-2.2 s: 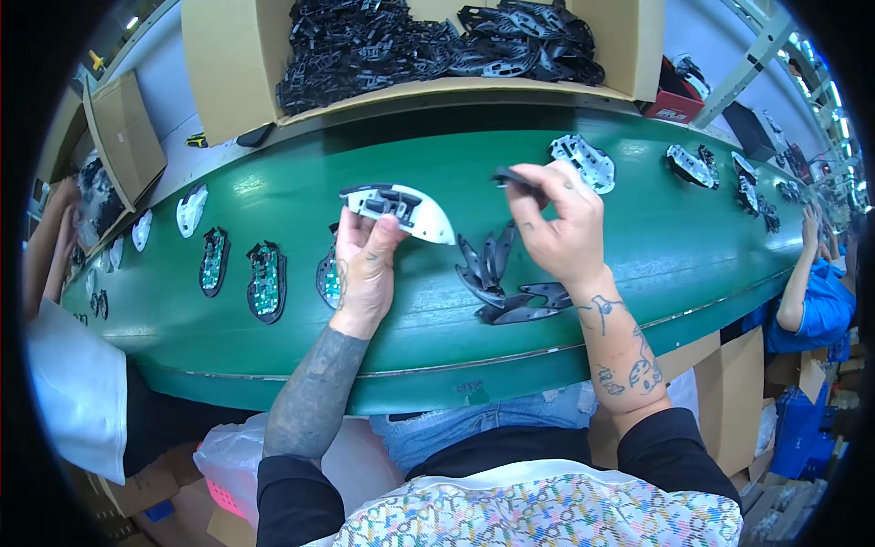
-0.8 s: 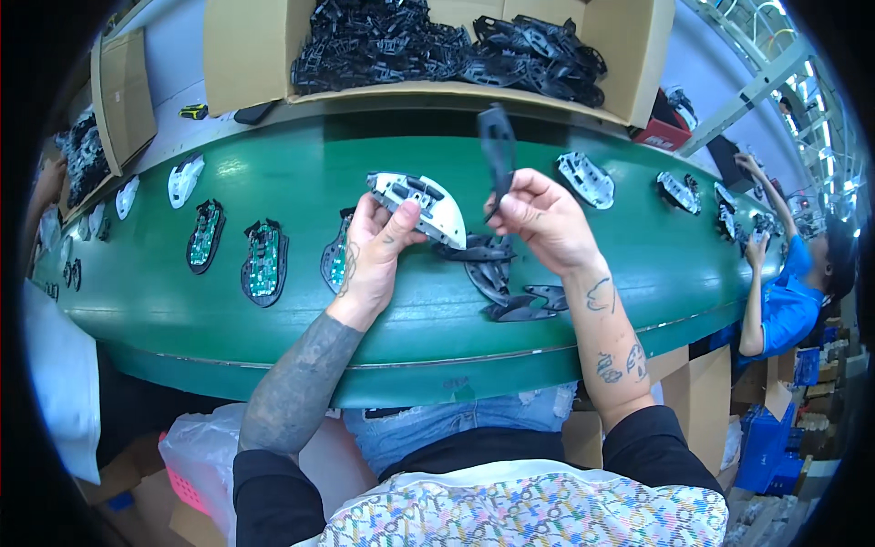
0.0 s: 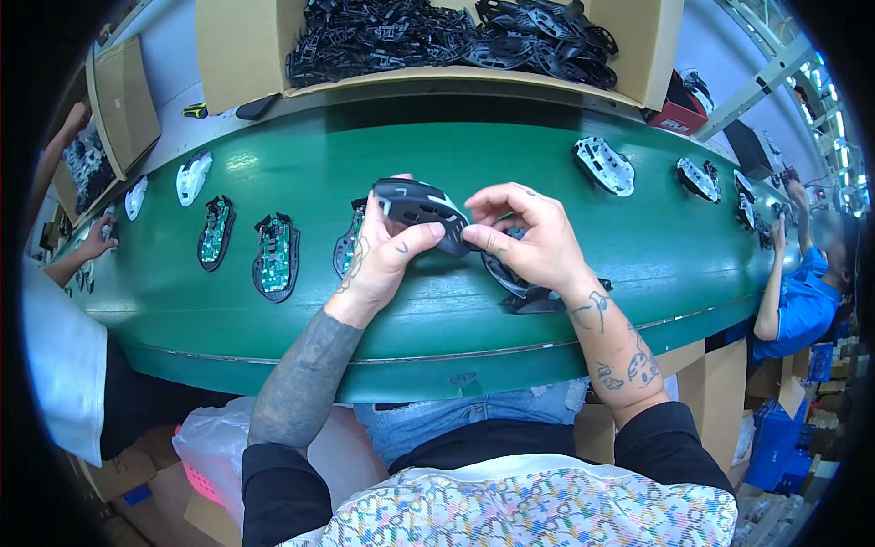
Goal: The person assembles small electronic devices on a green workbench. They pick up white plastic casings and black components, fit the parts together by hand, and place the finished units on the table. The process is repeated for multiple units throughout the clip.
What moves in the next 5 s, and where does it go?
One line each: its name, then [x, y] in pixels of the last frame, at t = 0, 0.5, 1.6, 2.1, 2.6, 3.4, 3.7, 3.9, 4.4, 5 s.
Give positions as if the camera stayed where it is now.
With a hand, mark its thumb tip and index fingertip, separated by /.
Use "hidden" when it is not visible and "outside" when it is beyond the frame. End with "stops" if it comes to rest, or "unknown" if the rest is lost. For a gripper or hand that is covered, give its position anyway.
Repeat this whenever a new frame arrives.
white and grey mouse shell: [418, 205] [411, 207] [443, 175] [511, 142] stops
white and grey mouse shell: [193, 178] [193, 178] [193, 178] [193, 178] [186, 163] [422, 200] [436, 221] [435, 222] [433, 216] [443, 219]
black slotted side panel: [429, 219] [411, 223] hidden hidden hidden hidden hidden hidden hidden hidden
black curved side panel: [496, 246] [496, 246] [496, 246] [496, 246] [463, 217] [484, 220] [460, 230] [452, 239] [442, 232] [464, 243]
left hand: [438, 230]/[414, 182] [423, 226]/[402, 190] [366, 175]/[412, 181] [236, 136]/[216, 136] [193, 163]/[184, 164] [437, 236]/[419, 170] [463, 294]/[443, 194] [466, 295]/[449, 199] [451, 268]/[442, 190] [442, 280]/[408, 183]
right hand: [472, 230]/[472, 205] [446, 232]/[439, 204] [500, 163]/[502, 146] [547, 207]/[552, 194] [463, 230]/[464, 217] [508, 231]/[503, 196] [493, 231]/[478, 205] [488, 239]/[470, 214] [477, 232]/[465, 201] [492, 228]/[480, 173]

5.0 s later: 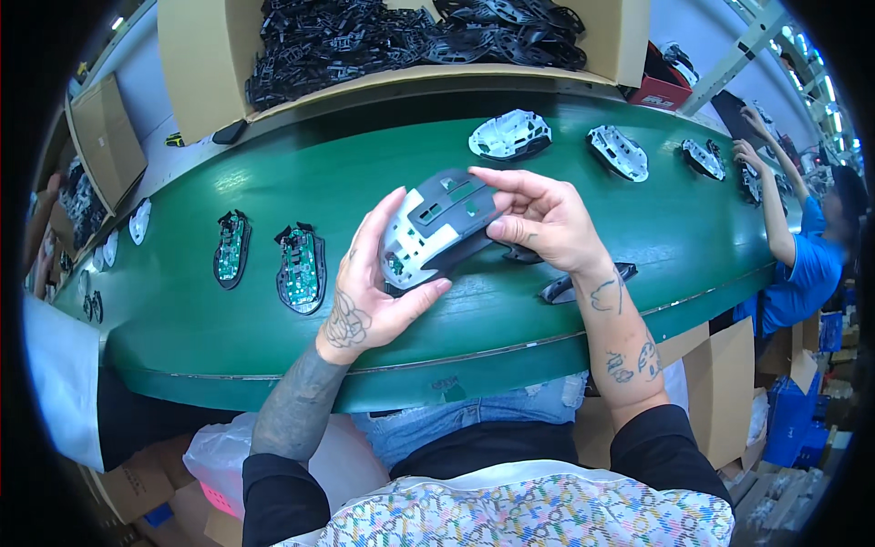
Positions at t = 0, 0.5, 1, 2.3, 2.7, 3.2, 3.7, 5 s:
white and grey mouse shell: [437, 224] [432, 241] [419, 252] [237, 213] [237, 246] [283, 252] [240, 222] [286, 237]
black curved side panel: [458, 253] [459, 271] [450, 281] [337, 161] [344, 171] hidden hidden hidden
left hand: [442, 285]/[399, 190] [438, 301]/[400, 201] [435, 298]/[391, 209] [311, 208]/[282, 175] [295, 211]/[279, 186] [324, 217]/[318, 204] [275, 200]/[285, 181] [351, 250]/[337, 207]
right hand: [488, 229]/[472, 173] [479, 268]/[450, 186] [458, 288]/[436, 194] [341, 106]/[350, 160] [347, 155]/[343, 159] [323, 153]/[336, 153] [353, 80]/[372, 71] [349, 235]/[343, 203]

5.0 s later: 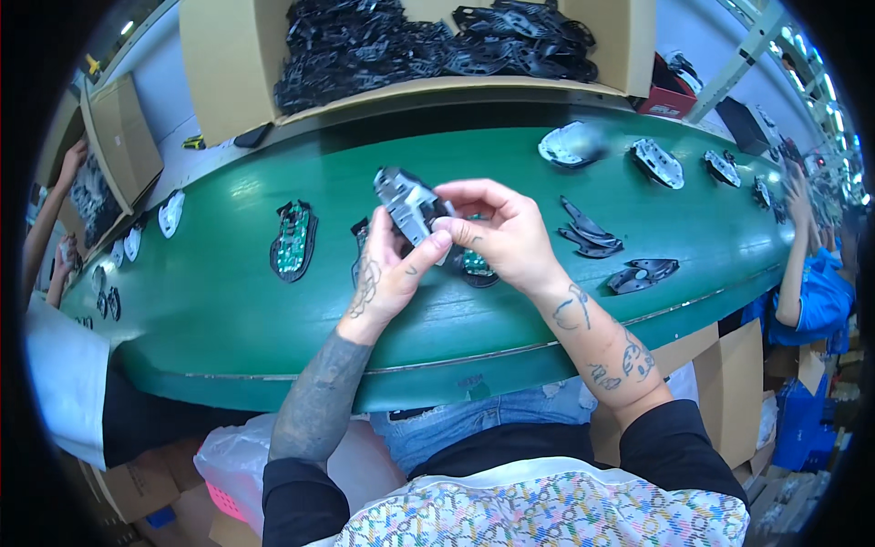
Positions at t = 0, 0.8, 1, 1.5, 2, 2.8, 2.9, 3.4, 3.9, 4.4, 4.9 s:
white and grey mouse shell: [413, 212] [377, 204] [375, 210] [387, 214] [371, 211] [366, 225] [364, 230] [355, 224] [355, 216] [361, 211] [465, 141]
small black button piece: [437, 213] [379, 194] [382, 198] [398, 191] hidden hidden hidden hidden hidden hidden hidden
black slotted side panel: hidden hidden [474, 47] [433, 196] [412, 206] [381, 250] [377, 259] [368, 244] [370, 235] [369, 226] hidden
left hand: [445, 238]/[420, 200] [389, 208]/[396, 186] [391, 214]/[391, 189] [396, 209]/[388, 187] [369, 202]/[373, 187] [395, 263]/[384, 185] [393, 270]/[382, 185] [391, 252]/[378, 208] [333, 212]/[363, 200] [315, 209]/[352, 199] [398, 241]/[359, 189]
right hand: [445, 224]/[437, 193] [493, 63]/[489, 56] [505, 68]/[499, 65] [446, 240]/[439, 231] [435, 242]/[433, 232] [416, 259]/[415, 202] [414, 259]/[411, 202] [407, 258]/[407, 216] [406, 240]/[406, 218] [410, 225]/[399, 208] [481, 154]/[487, 151]

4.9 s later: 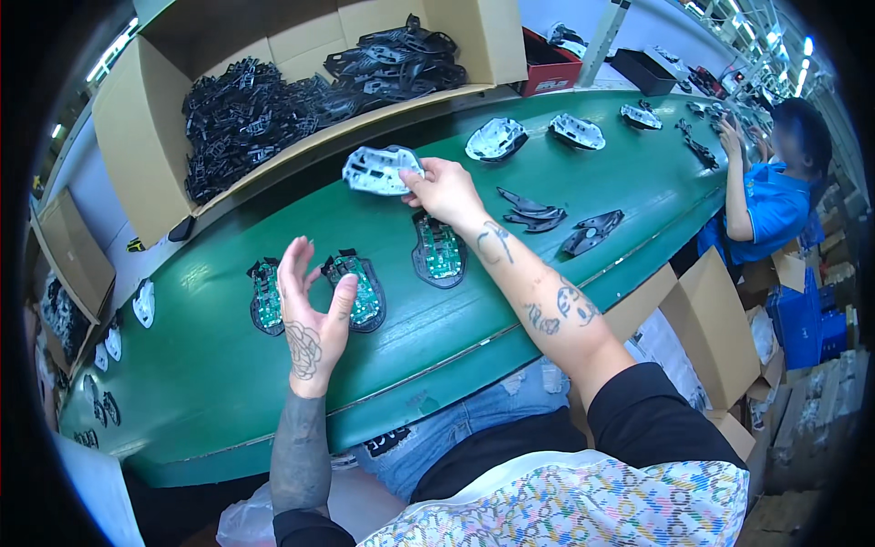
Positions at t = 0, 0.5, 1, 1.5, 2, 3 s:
wide black plastic side panel: [592, 232] [591, 231] [539, 211] [545, 211] [555, 187] [306, 394]
bunch of black curved panels: [530, 212] [530, 212] [530, 212] [543, 202] [549, 181] [297, 371]
left hand: [347, 275]/[301, 240] [374, 292]/[339, 252] [372, 288]/[346, 254] [393, 289]/[363, 262] [384, 288]/[356, 262] [332, 411]/[277, 361]
right hand: [400, 177]/[407, 173] [595, 245]/[587, 208] [543, 209]/[549, 194] [556, 210]/[545, 193] [564, 185]/[555, 165] [341, 415]/[301, 383]

